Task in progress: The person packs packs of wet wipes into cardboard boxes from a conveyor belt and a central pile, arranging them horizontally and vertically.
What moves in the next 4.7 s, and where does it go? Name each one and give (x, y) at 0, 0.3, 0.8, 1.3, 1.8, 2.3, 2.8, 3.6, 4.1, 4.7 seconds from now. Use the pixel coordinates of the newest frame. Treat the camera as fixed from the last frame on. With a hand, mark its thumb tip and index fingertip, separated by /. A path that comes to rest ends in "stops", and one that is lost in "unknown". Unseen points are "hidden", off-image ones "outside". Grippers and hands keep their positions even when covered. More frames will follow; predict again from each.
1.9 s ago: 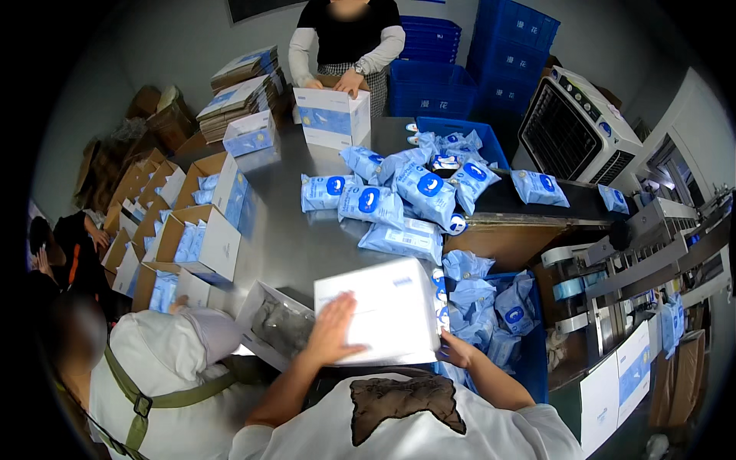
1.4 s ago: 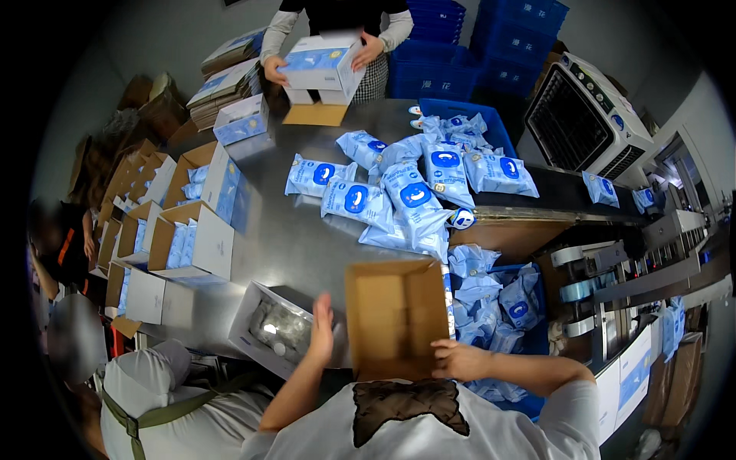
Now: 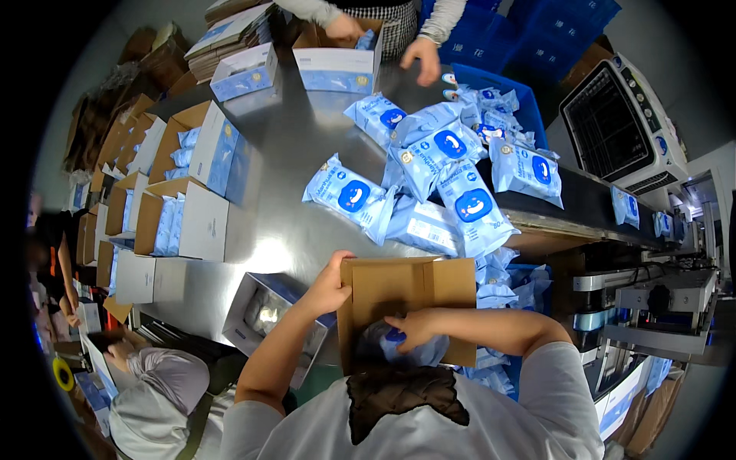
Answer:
blue wet wipes pack: (348, 198) (348, 198) (352, 201) (351, 204) (370, 278) (383, 322) (395, 317) stops
blue wet wipes pack: (474, 209) (474, 209) (461, 182) (516, 164) (408, 310) (372, 303) (386, 285) stops
left hand: (342, 286)/(351, 257) (344, 287)/(354, 258) (345, 214)/(366, 182) (330, 264)/(355, 199) (412, 314)/(419, 285) (428, 328)/(424, 309) (322, 319)/(314, 309) (357, 351)/(359, 330) (318, 331)/(315, 323) (372, 338)/(375, 317)
right hand: (402, 353)/(391, 320) (412, 349)/(376, 324) (457, 219)/(460, 178) (511, 205)/(508, 168) (452, 310)/(404, 259) (398, 283)/(373, 279) (407, 303)/(395, 287) (388, 332)/(387, 325) (478, 328)/(479, 315) (458, 356)/(463, 341)

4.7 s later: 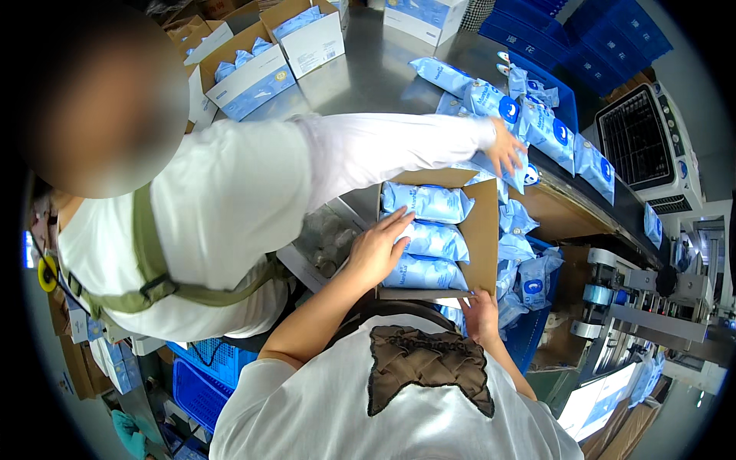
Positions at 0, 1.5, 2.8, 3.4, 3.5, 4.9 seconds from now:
white and blue cardboard box: (437, 233) (303, 85) stops
white and blue cardboard box: (598, 399) hidden (551, 290) (448, 238) (446, 239) (472, 193)
left hand: (401, 239)/(409, 216) (364, 271)/(354, 252) (482, 133)/(500, 148) (435, 222)/(399, 175) (442, 225)/(407, 172) (368, 204)/(401, 215)
right hand: (475, 288)/(480, 277) (424, 156)/(418, 149) (619, 424)/(630, 417) (490, 310)/(497, 276) (477, 327)/(480, 285) (495, 247)/(480, 224)

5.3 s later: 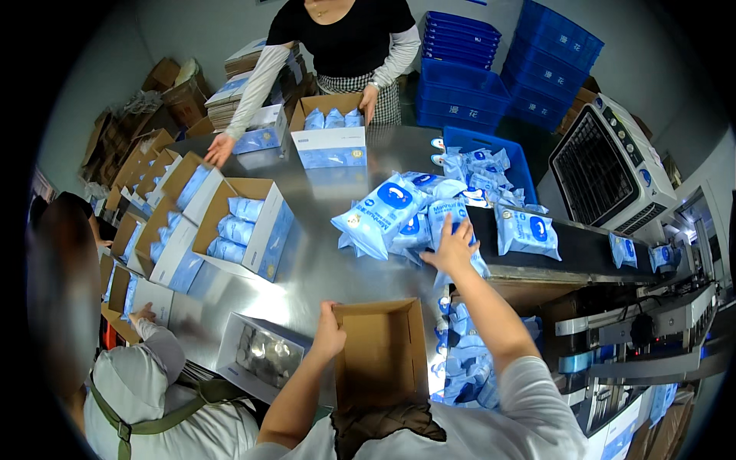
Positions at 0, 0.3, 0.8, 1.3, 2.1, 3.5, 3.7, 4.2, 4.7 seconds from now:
blue wet wipes pack: (455, 236) (437, 242) (374, 391) (371, 380) (386, 388) stops
blue wet wipes pack: hidden hidden hidden (314, 261) (311, 278) (396, 360) (382, 359) (376, 358) (376, 358)
blue wet wipes pack: hidden hidden hidden (342, 239) (335, 243) (389, 329) (376, 329) (382, 321) (382, 321)
left hand: (340, 323)/(335, 304) (341, 325)/(335, 307) (337, 323)/(342, 302) (338, 328)/(345, 307) (332, 275)/(289, 275) (397, 377)/(409, 350) (401, 387)/(409, 364) (318, 350)/(315, 344) (284, 356)/(286, 351)
right hand: (421, 266)/(442, 229) (442, 248)/(444, 236) (411, 392)/(375, 374) (392, 386)/(373, 390) (345, 249)/(359, 227) (409, 340)/(379, 314) (399, 342)/(378, 321) (396, 354)/(388, 341) (318, 361)/(313, 350)

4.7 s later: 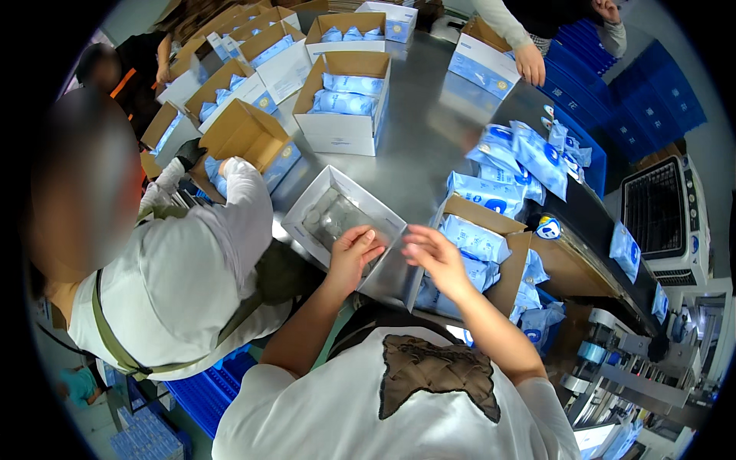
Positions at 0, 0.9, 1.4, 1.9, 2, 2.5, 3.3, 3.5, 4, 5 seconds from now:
white and blue cardboard box: (471, 262) (471, 262) (471, 262) (471, 267) (475, 248) (396, 114) (379, 111) stops
white and blue cardboard box: (588, 441) (588, 441) (588, 441) (588, 441) (588, 441) (577, 448) (567, 454) outside (584, 367) (505, 297)
clear round plastic piece: (374, 242) (453, 269) hidden hidden hidden hidden hidden hidden hidden hidden
left hand: (371, 234)/(374, 231) (441, 272)/(445, 266) (401, 259)/(403, 246) (379, 276)/(378, 255) (374, 283)/(376, 267) (377, 293)/(379, 281) (379, 247)/(379, 222) (427, 264)/(436, 244) (488, 212)/(501, 202) (513, 263)/(505, 240)
right hand: (417, 250)/(413, 237) (474, 274)/(468, 264) (496, 282)/(500, 263) (493, 323)/(486, 317) (498, 308)/(490, 300) (414, 152)/(420, 150) (543, 442)/(555, 439) outside (589, 427)/(592, 422) (506, 318)/(559, 305)

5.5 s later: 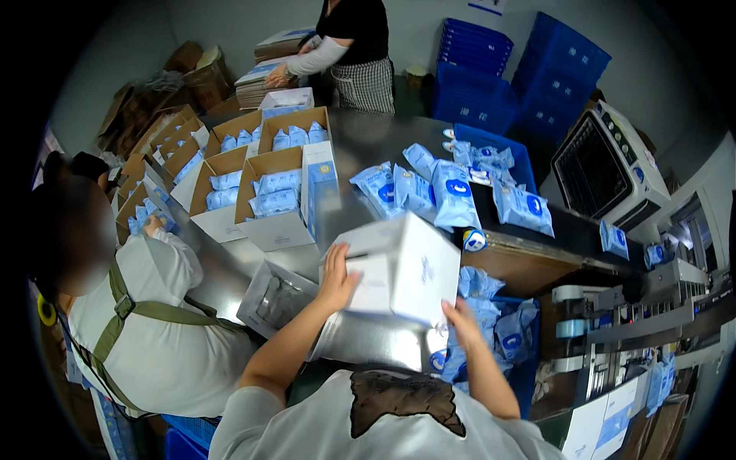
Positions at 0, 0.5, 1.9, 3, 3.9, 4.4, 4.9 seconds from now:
white and blue cardboard box: (397, 270) (398, 294) (412, 309) stops
blue wet wipes pack: hidden (488, 192) (476, 194) (403, 326) (404, 315) stops
blue wet wipes pack: hidden (414, 194) (414, 192) (420, 296) (405, 284) stops
left hand: (360, 285)/(346, 252) (370, 263)/(364, 248) (426, 215)/(431, 192) (394, 309)/(424, 274) (304, 277)/(303, 273) (312, 295)/(310, 293) (308, 304)/(306, 296)
right hand: (443, 305)/(441, 301) (425, 350)/(408, 337) (473, 216)/(481, 177) (415, 333)/(398, 320) (411, 300)/(412, 288) (452, 321)/(465, 288) (410, 312)/(408, 299)

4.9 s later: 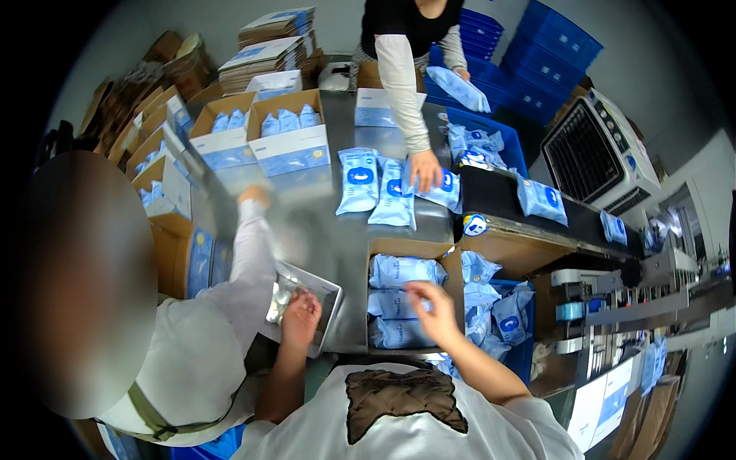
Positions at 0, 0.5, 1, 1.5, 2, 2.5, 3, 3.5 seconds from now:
white and blue cardboard box: (414, 297) (414, 297) (414, 297) (414, 297) (397, 277) (255, 193) (237, 180) hidden
clear round plastic piece: (304, 299) (386, 297) (380, 285) hidden hidden hidden hidden hidden
left hand: (301, 297)/(297, 289) (381, 297)/(379, 285) (385, 294)/(376, 276) (312, 301)/(302, 286) (331, 338)/(329, 324) (332, 348)/(329, 332) (333, 325)/(330, 304) (370, 322)/(374, 302)
right hand: (411, 300)/(408, 287) (402, 301)/(399, 295) (414, 297)/(412, 283) (445, 306)/(454, 280) (456, 301)/(449, 278) (309, 198)/(306, 201) (565, 342)/(579, 327) (569, 412)/(579, 404)

